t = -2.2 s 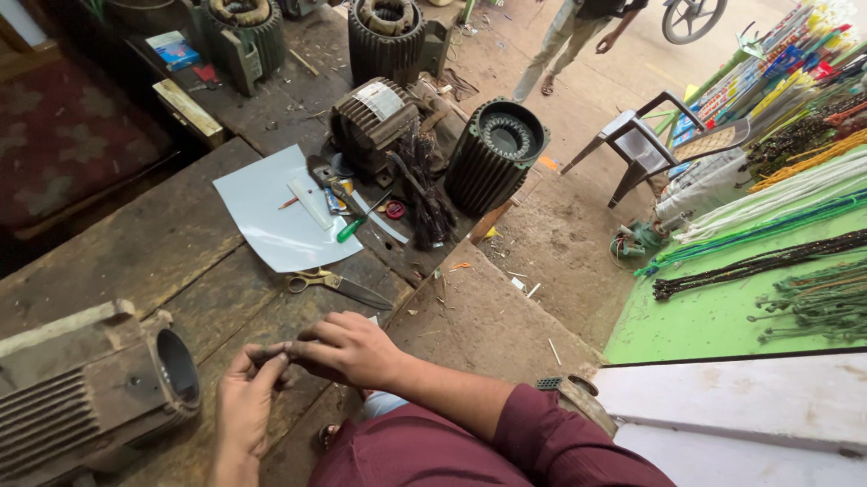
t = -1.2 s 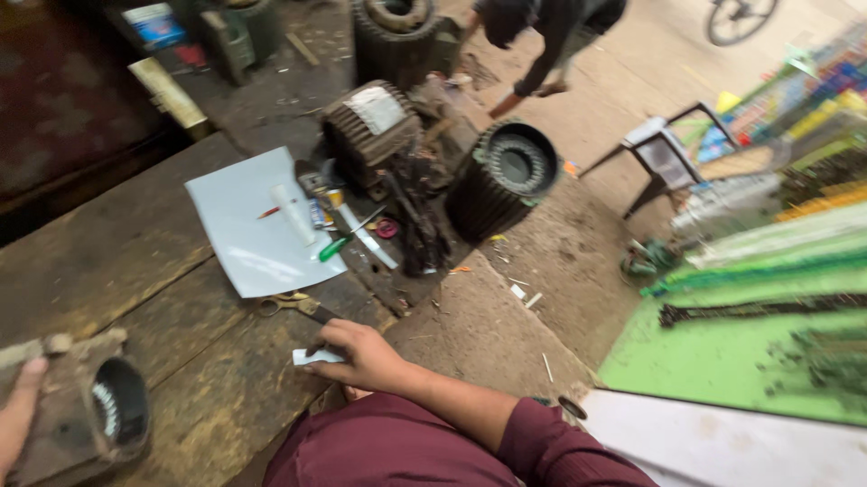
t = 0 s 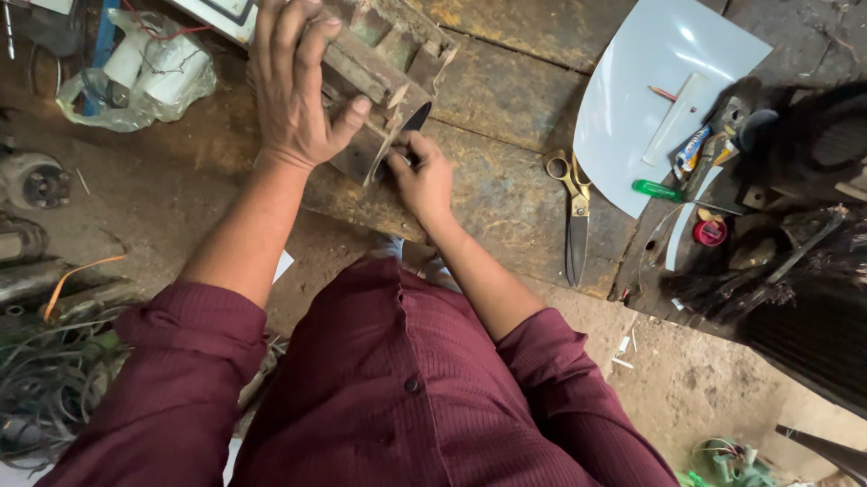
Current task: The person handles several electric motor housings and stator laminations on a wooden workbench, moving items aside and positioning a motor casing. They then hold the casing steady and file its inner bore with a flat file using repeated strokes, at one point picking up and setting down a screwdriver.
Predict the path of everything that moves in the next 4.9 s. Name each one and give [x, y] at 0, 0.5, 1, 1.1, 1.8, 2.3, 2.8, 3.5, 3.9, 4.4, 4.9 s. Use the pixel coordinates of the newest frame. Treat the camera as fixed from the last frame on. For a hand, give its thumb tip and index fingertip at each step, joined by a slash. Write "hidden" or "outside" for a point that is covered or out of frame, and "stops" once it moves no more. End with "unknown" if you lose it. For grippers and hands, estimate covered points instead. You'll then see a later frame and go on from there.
large finned motor housing: [368, 74] [371, 89] [372, 94] [371, 96] [354, 89] [350, 90] [348, 93] [340, 80] [340, 76] [345, 69] [345, 69]
white insulation sheet: [657, 97] [657, 97] [657, 97] [657, 97] [657, 97] [657, 97] [657, 97] [657, 97] [657, 97] [645, 73] [509, 147]
left hand: [373, 94]/[330, 9] [372, 101]/[331, 20] [368, 100]/[319, 17] [367, 99]/[318, 18] [274, 65]/[231, 17] [261, 71]/[262, 38] [255, 70]/[261, 31] [256, 58]/[253, 34] [255, 60]/[246, 40] [337, 192]/[327, 171] [474, 185]/[478, 144]
right hand: [389, 149]/[397, 134] [394, 147]/[401, 134] [390, 167]/[406, 149] [398, 165]/[407, 151] [400, 162]/[407, 155] [388, 165]/[398, 154] [387, 187]/[378, 156] [382, 187]/[378, 145] [462, 185]/[486, 138] [644, 167]/[655, 152] [497, 270]/[493, 243]

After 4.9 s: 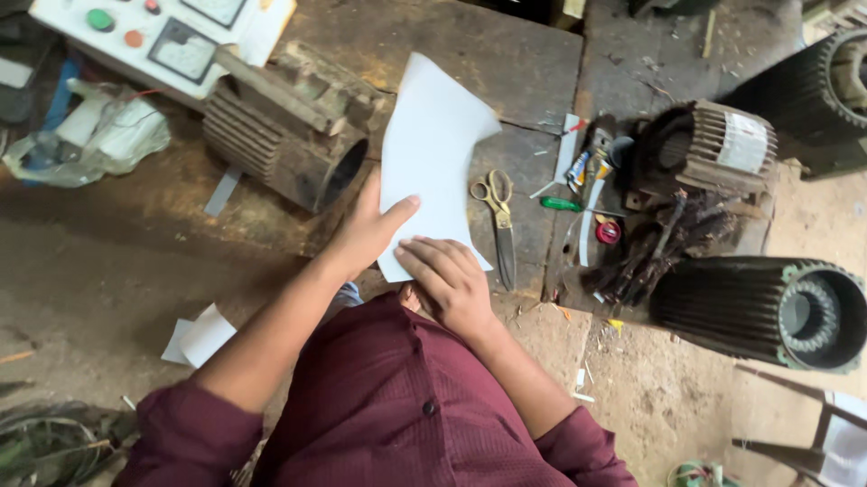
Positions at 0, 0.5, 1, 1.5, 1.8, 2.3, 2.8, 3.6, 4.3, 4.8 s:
white insulation sheet: [431, 169] [449, 231] [404, 195] [394, 188] [377, 203] [364, 206] [361, 198] [358, 190] [347, 183] [347, 183]
left hand: [407, 200]/[406, 170] [406, 201]/[421, 170] [392, 183]/[408, 166] [395, 172]/[421, 159] [403, 194]/[411, 193] [387, 181]/[392, 191] [368, 176]/[373, 180] [311, 238]/[313, 227] outside [84, 45]/[67, 27]
right hand: [437, 273]/[429, 245] [495, 211]/[500, 186] [478, 233]/[460, 203] [440, 228]/[438, 181] [422, 255]/[413, 209] [400, 247]/[388, 204] [408, 238]/[379, 198] [392, 169]/[393, 148] [427, 212]/[421, 199] [435, 268]/[448, 247]

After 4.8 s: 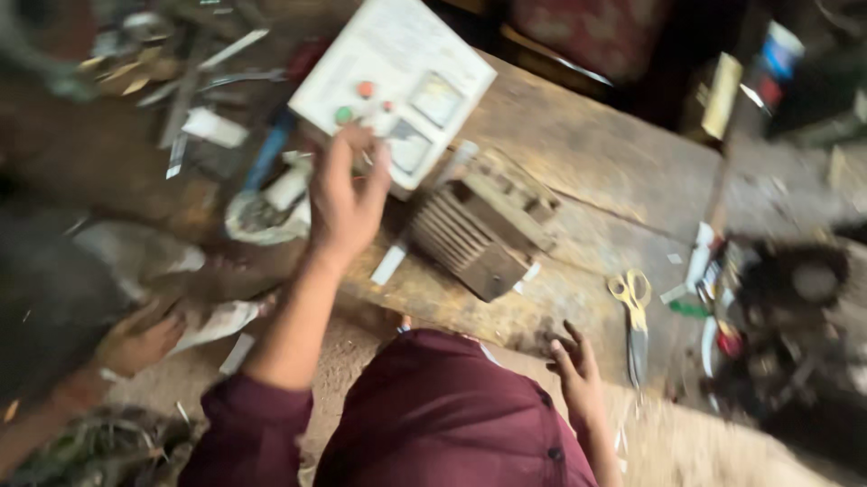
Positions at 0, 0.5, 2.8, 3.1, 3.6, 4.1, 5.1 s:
large finned motor housing: [481, 226] [487, 226] [669, 211] [699, 201] [720, 197] [708, 196] [705, 192]
bundle of burnt winding wire: [772, 358] [772, 358] [772, 358] [772, 358] [772, 358] [772, 358] outside
left hand: [372, 153]/[357, 135] [434, 222]/[433, 186] [753, 128]/[730, 123] [733, 145]/[732, 131] [709, 275]/[710, 182] [685, 262]/[707, 181] [505, 310]/[482, 270]
right hand: [559, 351]/[567, 327] [576, 399]/[578, 386] [557, 330]/[568, 342] [558, 332]/[570, 343] [651, 343]/[654, 343] [740, 376]/[826, 408] [854, 344]/outside

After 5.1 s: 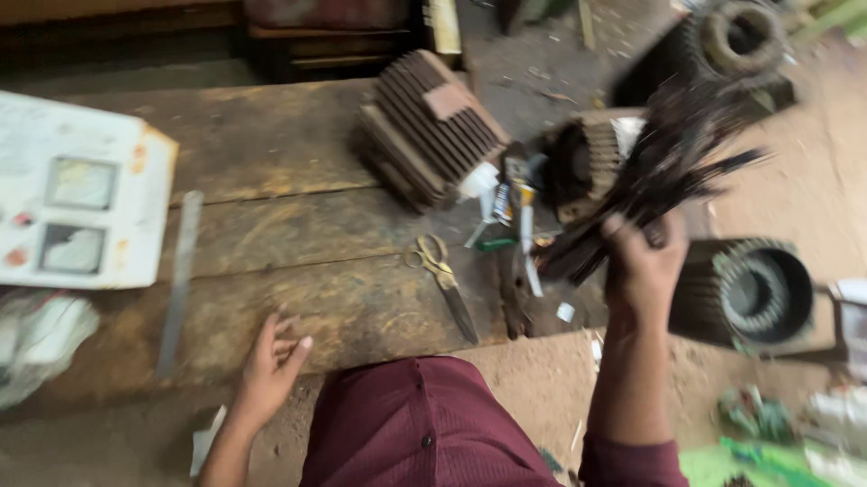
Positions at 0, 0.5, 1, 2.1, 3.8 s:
bundle of burnt winding wire: [657, 176] [520, 59] [530, 64] stops
small motor housing with white label: [593, 162] [593, 162] [593, 162] [634, 158] [586, 214]
left hand: [309, 338]/[279, 306] [265, 430]/[228, 420] [255, 399]/[238, 377] [579, 193]/[559, 184] [563, 250]/[535, 259]
right hand: [613, 218]/[635, 188] [542, 12]/[546, 15] [561, 191]/[550, 195] [682, 172]/[666, 175] [682, 164]/[652, 178]

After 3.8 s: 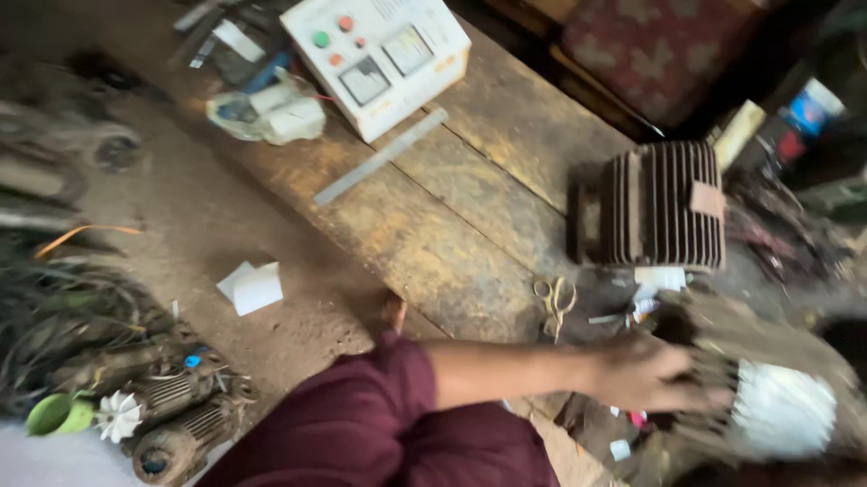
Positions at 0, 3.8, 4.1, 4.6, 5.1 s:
small motor housing with white label: [759, 392] [454, 183] [445, 183] [454, 209] [449, 214]
green-handled screwdriver: [613, 360] [613, 360] [613, 360] [619, 367] [635, 420]
left hand: [692, 403]/[649, 388] [459, 150]/[449, 131] [432, 154]/[421, 121] [440, 217]/[401, 188] [400, 255]/[392, 220]
right hand: outside/[846, 424] [500, 350]/[501, 356] [510, 364]/[510, 364] [610, 386]/[612, 367] [609, 414]/[607, 401]

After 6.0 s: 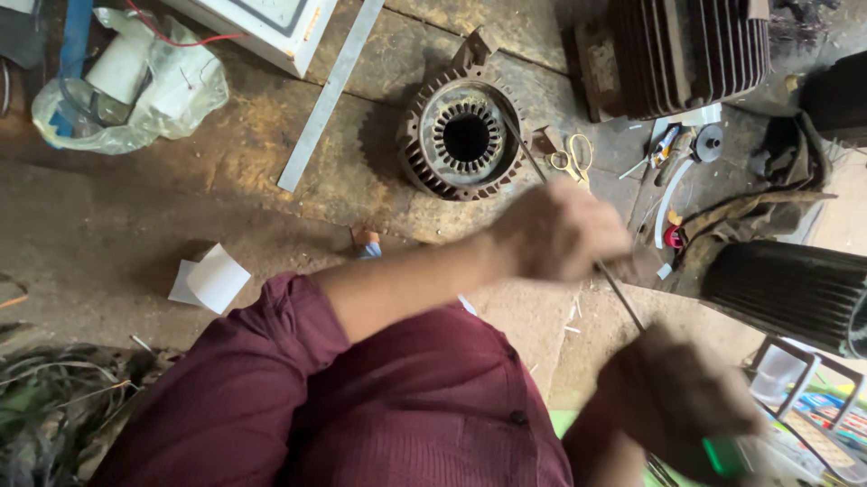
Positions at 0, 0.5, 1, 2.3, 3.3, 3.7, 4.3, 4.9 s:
green-handled screwdriver: [684, 392] [672, 313] [719, 373] [722, 380] [642, 373] [590, 339] [566, 331] [587, 330]
left hand: [639, 238]/[580, 249] [617, 198]/[548, 214] [624, 208]/[561, 222] [629, 210]/[585, 240] [637, 253]/[585, 260] [598, 217]/[558, 230] [579, 237]/[557, 240] [580, 221]/[541, 232]
right hand: [769, 443]/[711, 408] [776, 382]/[699, 353] [795, 407]/[734, 383] [793, 421]/[726, 362] outside/[665, 429] [621, 445]/[601, 408] [555, 458]/[588, 432] [567, 416]/[581, 394]

